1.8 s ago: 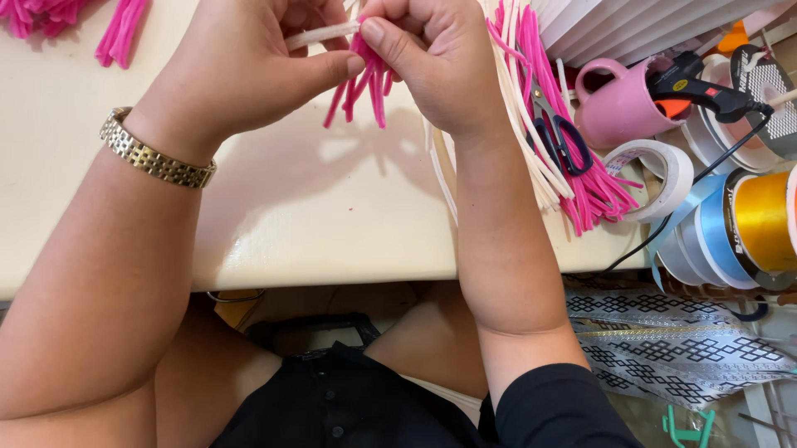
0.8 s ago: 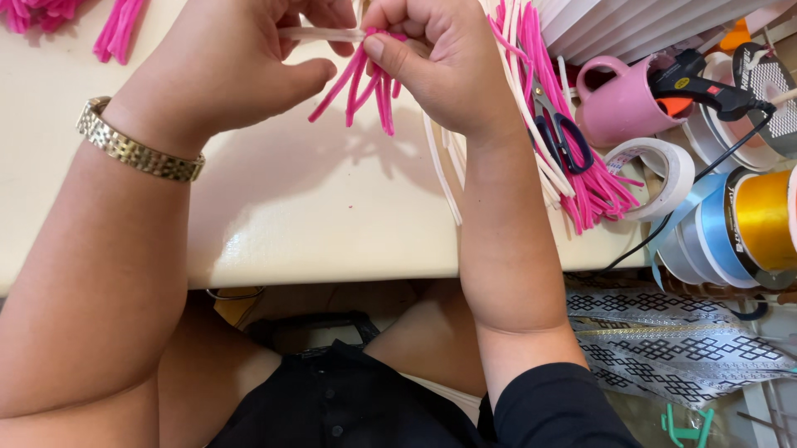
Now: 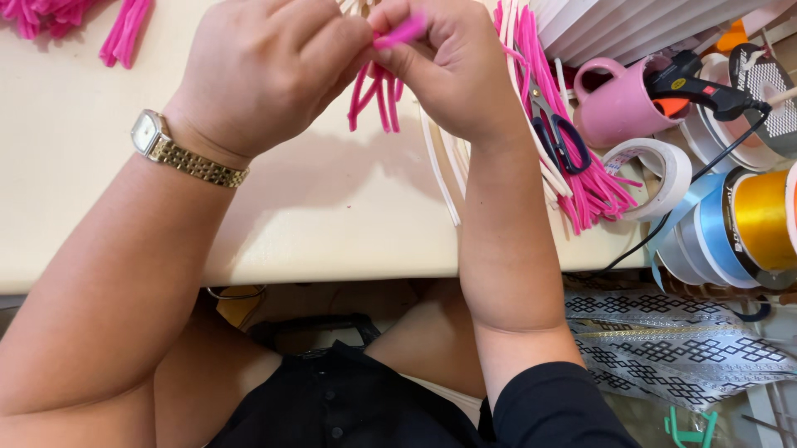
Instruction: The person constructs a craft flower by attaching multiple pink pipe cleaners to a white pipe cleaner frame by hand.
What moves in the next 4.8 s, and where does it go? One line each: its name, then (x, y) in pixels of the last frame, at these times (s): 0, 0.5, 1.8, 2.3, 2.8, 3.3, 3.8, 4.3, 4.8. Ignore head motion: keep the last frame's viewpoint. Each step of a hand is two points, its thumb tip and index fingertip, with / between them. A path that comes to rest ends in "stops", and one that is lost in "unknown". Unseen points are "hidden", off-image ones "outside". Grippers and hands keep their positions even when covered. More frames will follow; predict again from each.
pink and white pipe cleaner petal: (376, 72) (361, 61) (360, 61) (368, 71) (360, 63) (350, 61) (348, 76) stops
left hand: (374, 37)/(331, 54) (345, 12)/(296, 55) (336, 34)/(320, 58) (352, 22)/(312, 51) (355, 16)/(312, 58) (338, 25)/(312, 51) (331, 39)/(312, 68) (315, 43)/(332, 57) (328, 43)/(322, 74)
right hand: (364, 46)/(365, 46) (349, 23)/(352, 24) (365, 41)/(354, 48) (361, 42)/(361, 51) (360, 28)/(345, 23) (358, 35)/(347, 43) (350, 52)/(345, 52) (359, 46)/(357, 43) (366, 51)/(372, 54)

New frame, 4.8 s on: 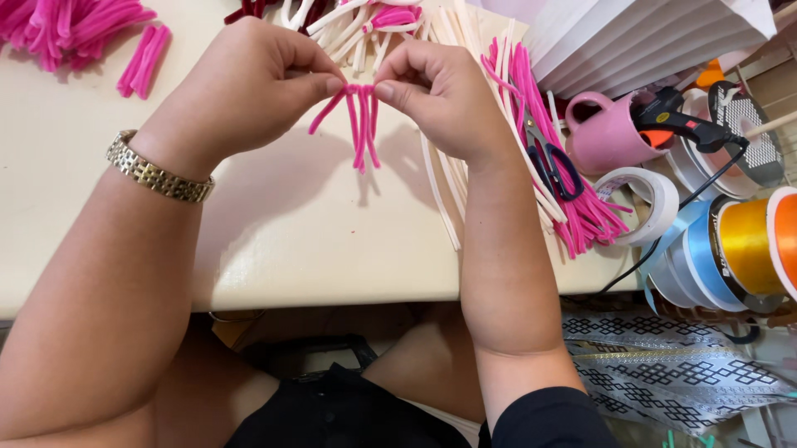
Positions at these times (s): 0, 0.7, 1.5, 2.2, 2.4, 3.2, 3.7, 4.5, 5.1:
pink and white pipe cleaner petal: (359, 109) (353, 120) (331, 152) (323, 160) (329, 164) (333, 156) stops
left hand: (341, 83)/(335, 110) (321, 120)/(318, 153) (311, 156)/(314, 157) (277, 161)/(283, 156) (294, 169)/(292, 173) (316, 176)/(314, 174) (305, 170)/(317, 168) stops
right hand: (375, 89)/(381, 93) (372, 86)/(365, 86) (325, 129)/(328, 118) (330, 146)/(323, 143) (331, 149)/(325, 145) (339, 131)/(331, 115) (341, 207)/(350, 193) (359, 175)/(361, 174) (358, 173)/(359, 170)

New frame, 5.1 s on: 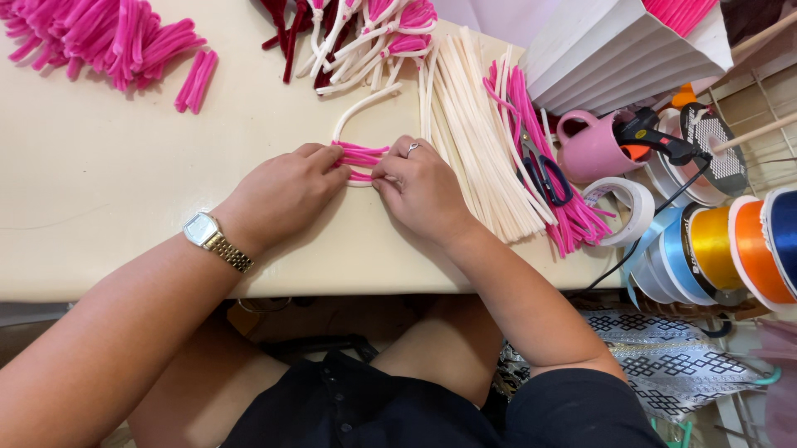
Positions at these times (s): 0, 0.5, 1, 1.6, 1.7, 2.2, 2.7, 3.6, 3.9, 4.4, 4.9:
pink and white pipe cleaner petal: (357, 161) (355, 160) (355, 159) (357, 156) (356, 156) (352, 156) (365, 162) (345, 158) (346, 158) (345, 156) (347, 142)
left hand: (334, 180)/(341, 174) (331, 182)/(338, 178) (329, 182)/(337, 179) (331, 184)/(335, 180) (331, 185)/(335, 180) (324, 172)/(334, 152) (389, 217)/(359, 150) (311, 187)/(323, 161) (310, 188)/(324, 166) (315, 181)/(319, 163) (331, 144)/(323, 132)
right hand: (376, 179)/(377, 176) (375, 174)/(371, 165) (374, 171)/(372, 168) (374, 167)/(373, 145) (375, 166)/(373, 150) (373, 163)/(369, 161) (372, 165)/(369, 167) (370, 163)/(366, 166) (371, 163)/(368, 168) (369, 165)/(370, 170) (368, 162)/(368, 143)

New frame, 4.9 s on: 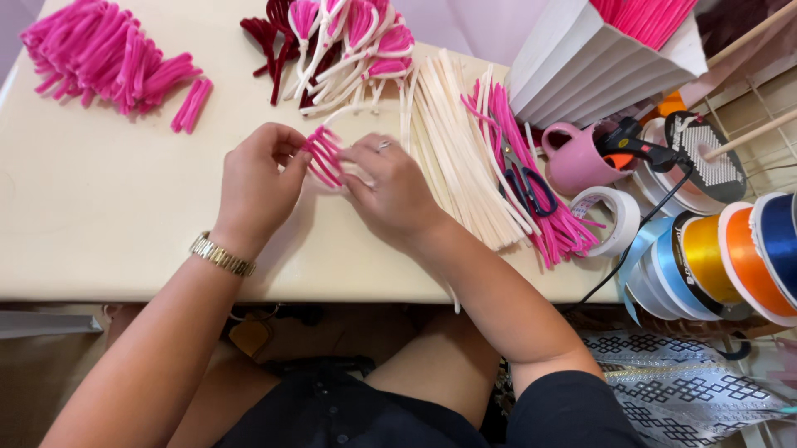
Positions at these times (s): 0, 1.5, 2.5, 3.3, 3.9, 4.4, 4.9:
pink and white pipe cleaner petal: (323, 157) (352, 205) (331, 190) stops
left hand: (308, 159)/(302, 149) (330, 206)/(333, 190) (313, 215)/(319, 201) (313, 216)/(325, 197) stops
right hand: (341, 174)/(340, 157) (344, 182)/(342, 180) (335, 153)/(335, 154) (352, 183)/(349, 181) (351, 184)/(348, 184) stops

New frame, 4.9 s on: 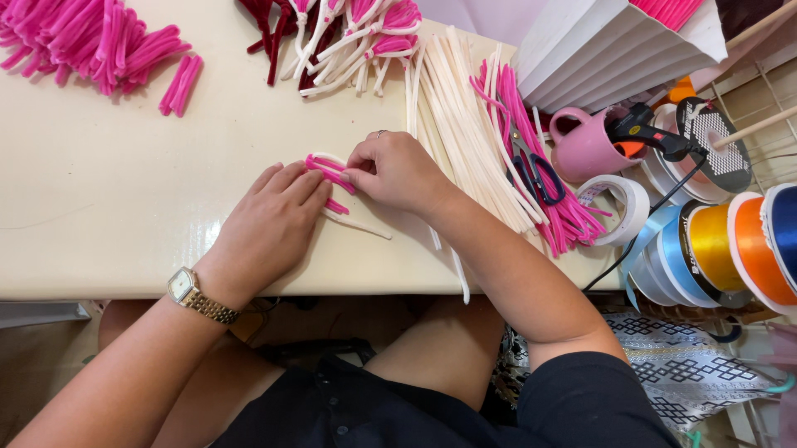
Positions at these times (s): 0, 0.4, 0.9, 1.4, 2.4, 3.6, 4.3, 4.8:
left hand: (315, 208)/(330, 185) (315, 210)/(328, 187) (315, 208)/(328, 194) (307, 211)/(329, 189) (316, 207)/(326, 190) (311, 212)/(319, 202) (310, 214)/(320, 201) (318, 212)/(319, 211)
right hand: (351, 170)/(350, 174) (355, 167)/(352, 169) (358, 159)/(357, 163) (351, 167)/(355, 169) (359, 170)/(364, 178) (358, 176)/(360, 184) (355, 182)/(363, 191) (350, 188)/(357, 191)

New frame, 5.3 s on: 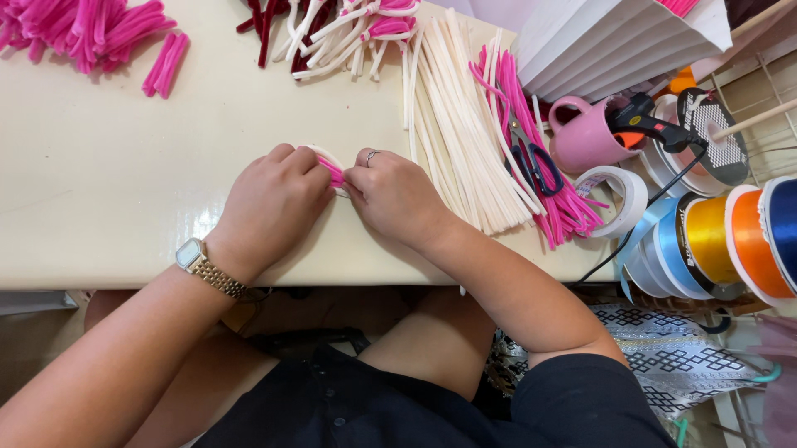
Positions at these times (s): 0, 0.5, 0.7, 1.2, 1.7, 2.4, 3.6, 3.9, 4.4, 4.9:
pink and white pipe cleaner petal: (327, 171) (316, 169) (312, 173) (317, 190) (324, 208) stops
left hand: (329, 184)/(315, 187) (253, 147)/(250, 133) (252, 167)/(261, 151) (344, 240)/(345, 173) (299, 200)/(314, 179) (291, 204)/(302, 203) (307, 208)/(305, 203) (304, 210)/(311, 197) (304, 211)/(309, 201) (300, 176)/(297, 190)
right hand: (350, 183)/(356, 184) (345, 186)/(356, 188) (341, 191)/(353, 192) (337, 209)/(350, 212) (342, 235)/(349, 240) (342, 230)/(346, 232) (342, 232)/(348, 234) (342, 232)/(350, 235) (342, 232)/(350, 236) (342, 234)/(352, 242)

